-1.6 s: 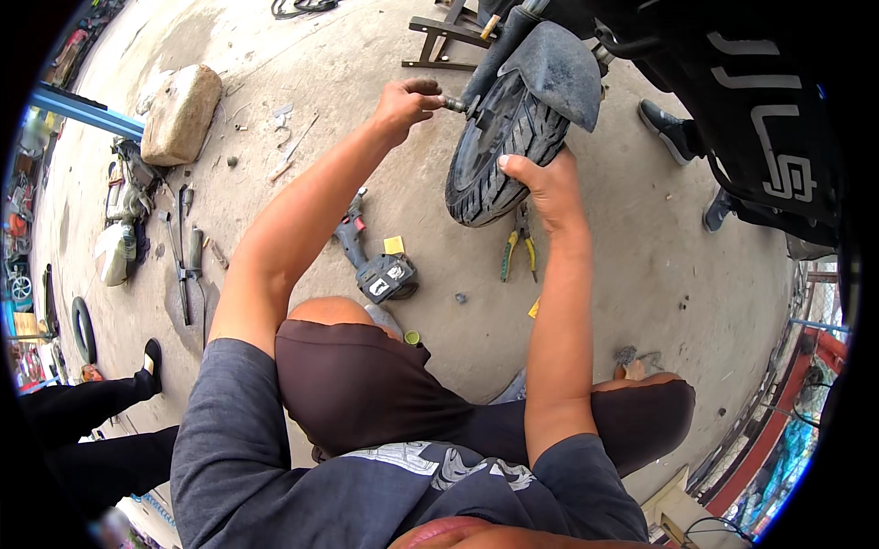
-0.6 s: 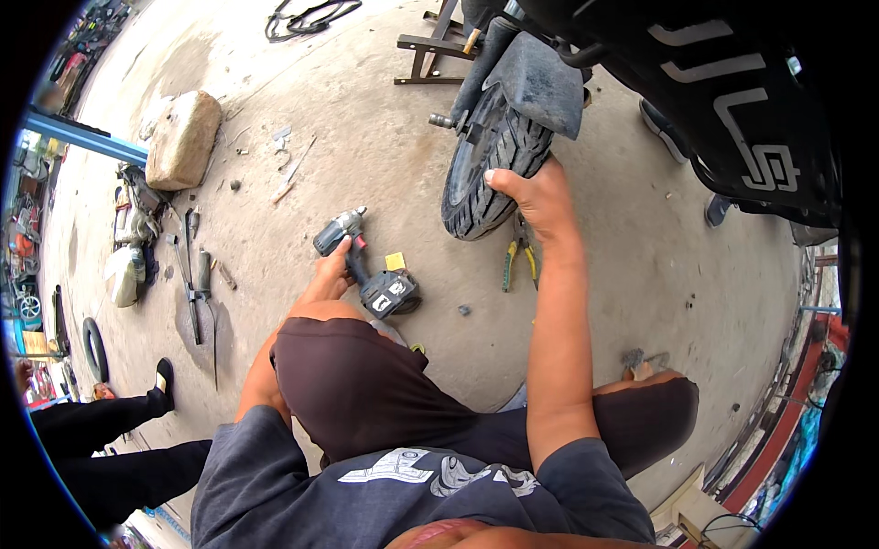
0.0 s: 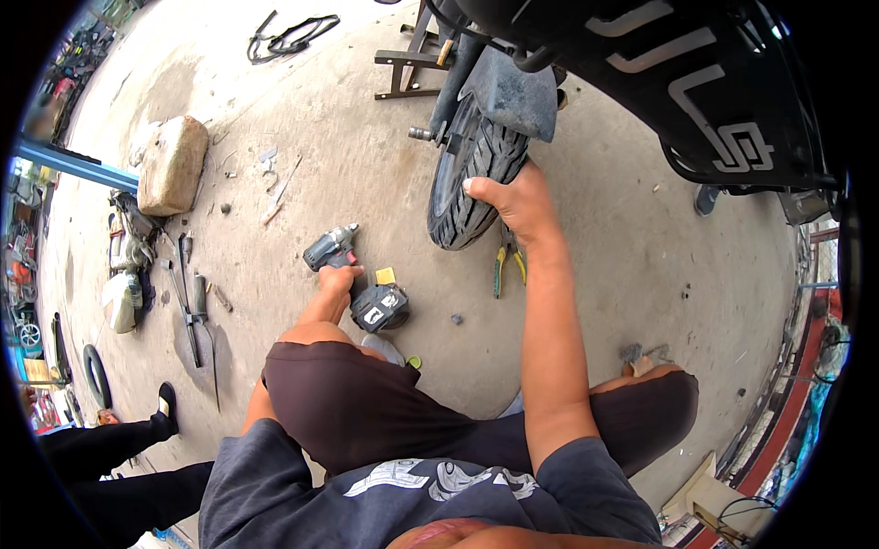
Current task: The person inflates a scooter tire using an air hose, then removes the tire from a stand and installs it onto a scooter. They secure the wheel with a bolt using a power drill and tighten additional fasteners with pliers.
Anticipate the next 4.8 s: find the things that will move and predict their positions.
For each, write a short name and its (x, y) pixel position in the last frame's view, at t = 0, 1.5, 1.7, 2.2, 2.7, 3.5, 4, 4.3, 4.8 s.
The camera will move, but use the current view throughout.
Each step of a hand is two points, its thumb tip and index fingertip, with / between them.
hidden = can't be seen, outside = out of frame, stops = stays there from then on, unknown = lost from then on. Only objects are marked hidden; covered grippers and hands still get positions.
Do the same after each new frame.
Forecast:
grey cordless impact wrench: (357, 279) (353, 180) (357, 179) (358, 172) (359, 169) stops
left hand: (357, 265)/(351, 265) (356, 175)/(351, 168) (361, 173)/(357, 166) (362, 168)/(358, 160) (382, 159)/(370, 155) stops
right hand: (473, 183)/(482, 152) (524, 151)/(504, 148) (526, 148)/(507, 148) (524, 149)/(508, 150) (522, 149)/(511, 154) stops

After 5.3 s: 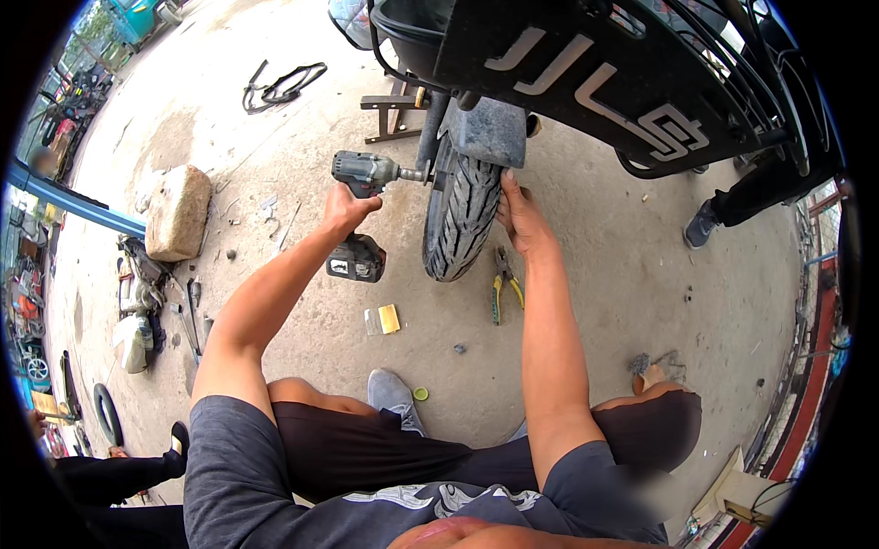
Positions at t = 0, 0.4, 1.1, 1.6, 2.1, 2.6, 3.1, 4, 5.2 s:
grey cordless impact wrench: (357, 215) (354, 217) (354, 219) (357, 225) (343, 238) (301, 312) (322, 336) stops
metal wrench socket: (412, 176) (410, 175) (411, 177) (408, 177) (370, 179) (331, 272) (328, 273) hidden hidden
small metal axle nut: (459, 349) (459, 349) (459, 349) (459, 349) (459, 349) (459, 349) (459, 349) (459, 349) (516, 221)
left hand: (377, 201)/(364, 206) (374, 202)/(361, 207) (376, 204)/(364, 207) (379, 206)/(367, 209) (354, 213)/(341, 222) (314, 294)/(303, 299) (346, 221)/(334, 223) (480, 213)/(451, 168) (482, 228)/(439, 165)
right hand: (506, 173)/(501, 186) (504, 173)/(497, 184) (508, 170)/(496, 184) (507, 173)/(492, 186) (506, 174)/(490, 185) (504, 174)/(492, 188) (499, 175)/(482, 188) (458, 322)/(466, 323) (513, 222)/(507, 216)

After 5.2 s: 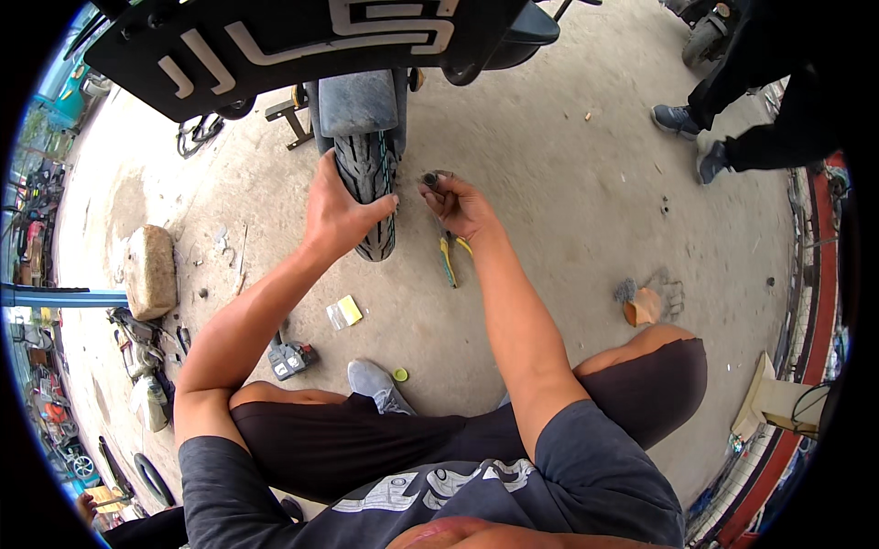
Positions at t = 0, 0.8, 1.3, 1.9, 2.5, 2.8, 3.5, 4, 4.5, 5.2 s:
yellow and green pliers: (452, 250) (452, 250) (452, 250) (452, 250) (452, 250) (452, 250) (450, 239) (431, 191) (418, 193) (439, 236)
small metal axle nut: (431, 180) (431, 162) (409, 161) (407, 160) stops
right hand: (439, 180)/(432, 176) (441, 166)/(435, 154) (413, 157)/(413, 158) (409, 154)/(411, 159) (406, 152)/(411, 161) (404, 153)/(408, 162) (447, 242)/(456, 234) (423, 195)/(430, 193) (415, 195)/(426, 187) (431, 238)/(442, 227)

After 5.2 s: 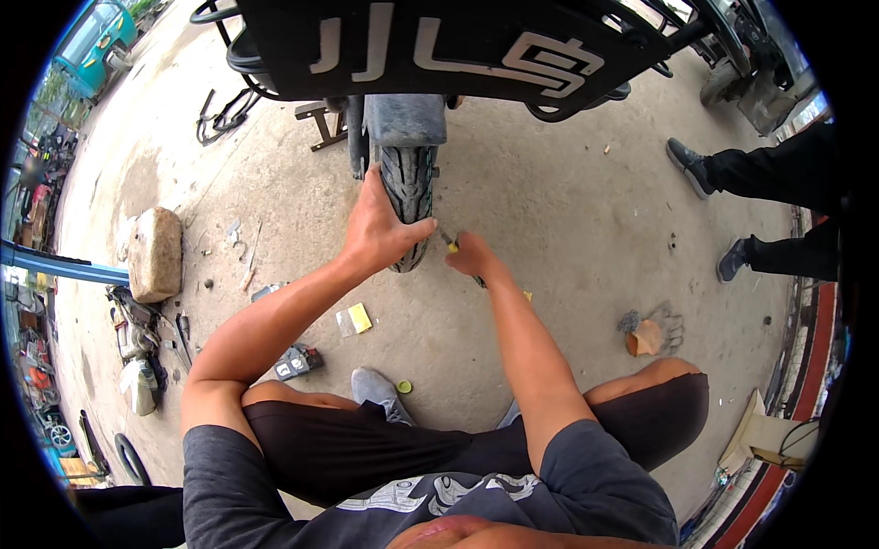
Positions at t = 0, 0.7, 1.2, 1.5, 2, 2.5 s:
scooter front wheel with black tire: (405, 199) (409, 185) (417, 186) stops
yellow and green pliers: (459, 254) (455, 291) stops
left hand: (429, 222)/(377, 163) (430, 250)/(392, 197) (323, 253)/(320, 247) (279, 232)/(281, 240) (279, 183)/(272, 152) unknown
right hand: (448, 255)/(460, 245) (419, 192)/(426, 164) (441, 176)/(458, 148) (447, 176)/(462, 152) (438, 182)/(450, 151) (433, 184)/(455, 149)

